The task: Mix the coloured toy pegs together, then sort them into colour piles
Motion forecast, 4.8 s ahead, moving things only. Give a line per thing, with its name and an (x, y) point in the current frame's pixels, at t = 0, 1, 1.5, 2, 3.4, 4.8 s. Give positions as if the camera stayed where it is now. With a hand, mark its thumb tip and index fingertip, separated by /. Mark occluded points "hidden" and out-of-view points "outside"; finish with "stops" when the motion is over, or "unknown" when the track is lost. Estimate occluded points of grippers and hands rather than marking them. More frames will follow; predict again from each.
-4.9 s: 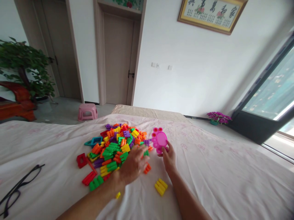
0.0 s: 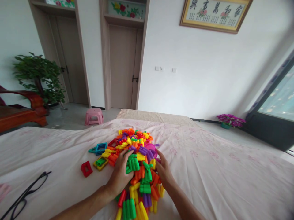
pink paw-shaped plastic scoop: (151, 150) (164, 140) (160, 141) (156, 141) (166, 138) (168, 136)
pile of coloured toy pegs: (134, 168) (134, 163) (134, 164) (135, 163) (134, 164) (127, 167)
left hand: (132, 168)/(133, 151) (128, 127)/(127, 127) (127, 129)/(123, 126) (137, 131)/(136, 130) (126, 187)/(129, 166) (131, 179)/(136, 163)
right hand: (154, 160)/(155, 150) (167, 146)/(170, 139) (164, 146)/(166, 140) (160, 145)/(161, 139) (170, 143)/(174, 137) (173, 142)/(174, 136)

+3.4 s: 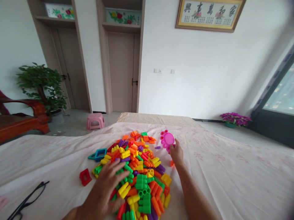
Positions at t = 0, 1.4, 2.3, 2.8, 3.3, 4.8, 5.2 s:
pink paw-shaped plastic scoop: (168, 140) (169, 139) (161, 160) (141, 138) hidden (166, 156) (164, 157)
pile of coloured toy pegs: (134, 170) (127, 173) (126, 168) (124, 170) (120, 167) (124, 168) (124, 167)
left hand: (125, 196)/(128, 173) (130, 186)/(135, 170) (147, 174)/(151, 165) (118, 154)/(122, 145) outside/(166, 209) (105, 170)/(107, 161) (105, 169)/(107, 162)
right hand: (172, 145)/(176, 139) (175, 145)/(175, 138) (158, 168)/(155, 160) (149, 144)/(148, 136) unknown

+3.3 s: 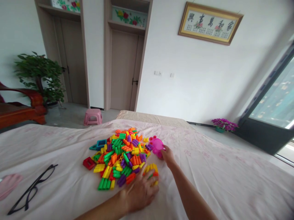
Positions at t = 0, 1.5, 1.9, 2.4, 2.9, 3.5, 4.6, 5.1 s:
pink paw-shaped plastic scoop: hidden (161, 150) (159, 151) (158, 151) (157, 153) (158, 153) (151, 157) (150, 154)
left hand: (156, 196)/(159, 188) (109, 158)/(110, 151) (108, 157)/(109, 152) (108, 157)/(110, 152) (110, 157)/(110, 151) (111, 157)/(112, 150) (129, 173)/(136, 158) (132, 153)/(137, 152)

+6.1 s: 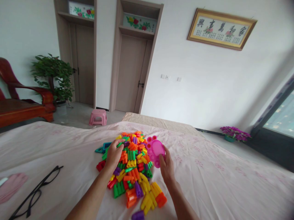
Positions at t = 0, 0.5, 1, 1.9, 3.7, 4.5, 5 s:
pink paw-shaped plastic scoop: (156, 150) (162, 155) (162, 154) (169, 154) (166, 152) stops
pile of coloured toy pegs: (130, 165) (132, 166) (132, 166) (128, 160) hidden (124, 169) (123, 169)
teal plastic frame tile: (107, 147) (107, 147) (107, 147) (107, 147) hidden (97, 160) (95, 158)
left hand: (122, 144)/(125, 141) (130, 153)/(133, 146) (128, 147)/(131, 147) (148, 191)/(156, 186) unknown
right hand: (161, 154)/(163, 146) (166, 158)/(167, 153) (166, 159)/(168, 153) (171, 156)/(174, 152) (170, 156)/(172, 152) stops

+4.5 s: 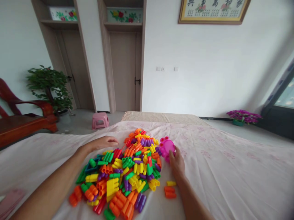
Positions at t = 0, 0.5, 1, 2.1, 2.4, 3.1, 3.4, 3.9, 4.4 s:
pink paw-shaped plastic scoop: (167, 148) (167, 148) (169, 146) (144, 144) (146, 126) (130, 136) (127, 132) (108, 148) (138, 136)
pile of coloured toy pegs: (125, 171) (124, 172) (124, 172) (123, 176) (125, 173) (123, 174) (123, 174) (118, 180) (120, 184)
teal plastic frame tile: (93, 166) (93, 164) (93, 164) (95, 164) (95, 164) (95, 164) (95, 164) (86, 166) (85, 168)
left hand: (117, 145)/(119, 145) (66, 176)/(73, 168) (70, 164)/(76, 160) (97, 150)/(103, 147) (99, 149)/(104, 147) (98, 149)/(102, 145) (98, 148)/(102, 145) (94, 147)/(104, 146) (91, 150)/(98, 149)
right hand: (171, 151)/(174, 147) (170, 151)/(174, 147) (172, 150)/(175, 147) (154, 146)/(149, 140) (152, 129)/(149, 124) (138, 134)/(134, 131) (133, 132)/(130, 129) (119, 145)/(111, 142) (148, 140)/(145, 134)

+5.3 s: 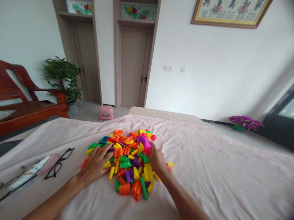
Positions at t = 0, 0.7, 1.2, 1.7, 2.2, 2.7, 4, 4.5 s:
pink paw-shaped plastic scoop: (145, 144) (159, 130) (136, 134) (165, 136) (147, 142) (159, 132) (146, 148) (164, 139)
pile of coloured toy pegs: (126, 159) (120, 155) (114, 155) (110, 158) (109, 157) (113, 158) (109, 161) (111, 159)
left hand: (111, 166)/(115, 153) (154, 193)/(158, 181) (136, 187)/(137, 176) (147, 185)/(149, 178) (148, 165)/(151, 163) (125, 149)/(127, 147) unknown
right hand: (152, 150)/(150, 143) (164, 133)/(162, 128) (143, 141)/(139, 133) (171, 141)/(170, 135) (153, 144)/(150, 139) (164, 135)/(163, 131) (154, 155)/(151, 146) (168, 143)/(167, 141)

